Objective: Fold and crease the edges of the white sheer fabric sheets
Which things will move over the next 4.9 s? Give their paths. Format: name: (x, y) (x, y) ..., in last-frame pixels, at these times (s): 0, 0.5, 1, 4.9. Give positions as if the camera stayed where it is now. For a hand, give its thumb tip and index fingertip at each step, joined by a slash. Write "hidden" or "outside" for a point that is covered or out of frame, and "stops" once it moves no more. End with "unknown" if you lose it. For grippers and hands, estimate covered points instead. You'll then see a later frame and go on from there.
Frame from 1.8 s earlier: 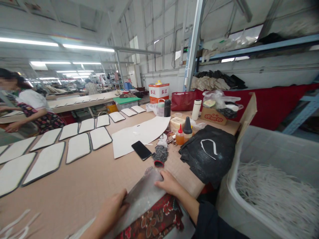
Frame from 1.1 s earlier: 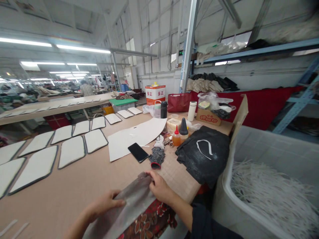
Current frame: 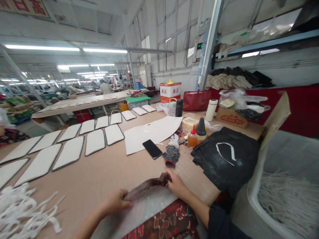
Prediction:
white sheer fabric sheet with red floral band: (152, 211) (146, 216) (136, 221) hidden
left hand: (130, 207)/(130, 205) (115, 221)/(116, 212) (110, 220)/(116, 200) unknown
right hand: (168, 182)/(162, 177) (166, 180)/(161, 175) (158, 182)/(150, 172) unknown

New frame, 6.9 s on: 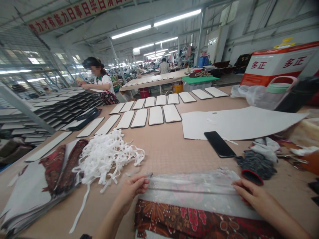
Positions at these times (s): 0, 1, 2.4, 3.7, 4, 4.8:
thin white tape strip: (192, 185) (188, 193) (193, 188) (189, 183) (190, 183) (187, 180)
left hand: (146, 180)/(147, 177) (156, 184)/(155, 176) (154, 189)/(155, 192) (144, 185)/(146, 182) (145, 185)/(147, 185) (146, 193)/(157, 182)
right hand: (232, 187)/(232, 189) (243, 206)/(237, 203) (233, 189)/(230, 189) (232, 180)/(231, 180) (229, 180)/(230, 180) (228, 175)/(227, 175)

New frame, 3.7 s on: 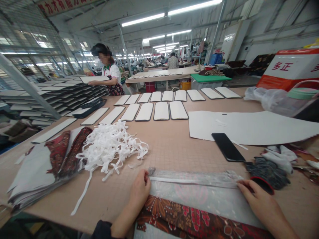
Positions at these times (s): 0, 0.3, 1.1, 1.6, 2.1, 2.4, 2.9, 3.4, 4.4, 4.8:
thin white tape strip: (193, 182) (194, 182) (192, 179) (191, 177) (186, 176) (190, 176) (189, 174) (189, 174) (191, 180) (191, 180)
left hand: (146, 179)/(148, 176) (147, 179)/(149, 178) (148, 187)/(160, 177) (152, 185)/(165, 178) unknown
right hand: (240, 185)/(238, 184) (237, 184)/(236, 184) (236, 179)/(234, 179) (236, 179)/(233, 179) (236, 178)/(234, 179) (237, 178)/(235, 177) (241, 178)/(237, 177) (223, 182)/(218, 181) (201, 190)/(191, 182) (189, 190)/(180, 180)

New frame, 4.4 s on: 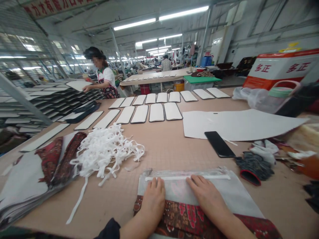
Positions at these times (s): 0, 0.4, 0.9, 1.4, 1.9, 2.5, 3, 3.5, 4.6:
white sheer fabric sheet with red floral band: (192, 203) (192, 203) (192, 203) (192, 203) (192, 203) (206, 196) (205, 192) (204, 194) (205, 195)
thin white tape strip: (186, 178) (187, 178) (182, 175) (183, 174) (184, 178) (196, 176) (193, 174) stops
left hand: (161, 191)/(164, 181) (158, 193)/(163, 181) (152, 188)/(163, 179) (158, 185)/(169, 177) (160, 187)/(169, 178) (172, 178)/(174, 179) (221, 170)/(219, 169) (221, 170)/(220, 168) (227, 170)/(227, 172)
right hand: (196, 187)/(186, 179) (185, 188)/(176, 179) (224, 185)/(213, 176) (220, 185)/(204, 174) (218, 185)/(200, 176) (242, 185)/(229, 179) (235, 173)/(232, 171) (241, 174)/(234, 173) (232, 170)/(228, 162)

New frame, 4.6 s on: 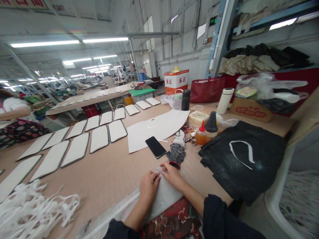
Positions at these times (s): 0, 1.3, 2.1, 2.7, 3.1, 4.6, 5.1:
white sheer fabric sheet with red floral band: (151, 212) (151, 213) (151, 212) (151, 214) (151, 216) (145, 221) (144, 227)
thin white tape strip: (132, 199) (132, 200) (132, 199) (131, 201) (131, 201) (132, 202) (127, 208)
left hand: (159, 177)/(161, 177) (158, 181)/(161, 175) (158, 181)/(161, 175) (158, 178)/(160, 178) (157, 181)/(158, 181) (120, 211)/(124, 210) (115, 218)/(118, 219)
right hand: (164, 173)/(161, 167) (160, 170)/(160, 171) (162, 170)/(160, 169) (162, 168)/(158, 169) (163, 176)/(158, 178) (157, 187)/(157, 188) (142, 206)/(140, 206)

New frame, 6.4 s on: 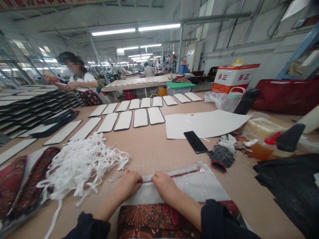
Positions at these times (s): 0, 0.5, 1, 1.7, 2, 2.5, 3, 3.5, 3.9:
left hand: (139, 183)/(142, 184) (143, 185)/(143, 186) (141, 187)/(142, 186) (129, 192)/(133, 186) (130, 195)/(133, 191) (131, 194)/(133, 189) (128, 189)/(130, 187) (131, 192)/(134, 189) (132, 192)/(135, 189)
right hand: (156, 181)/(155, 183) (152, 189)/(150, 186) (174, 182)/(172, 183) (148, 189)/(146, 190) (148, 189)/(146, 190) (143, 187)/(142, 189) (140, 193)/(138, 191) (148, 193)/(146, 192) (152, 192)/(149, 186)

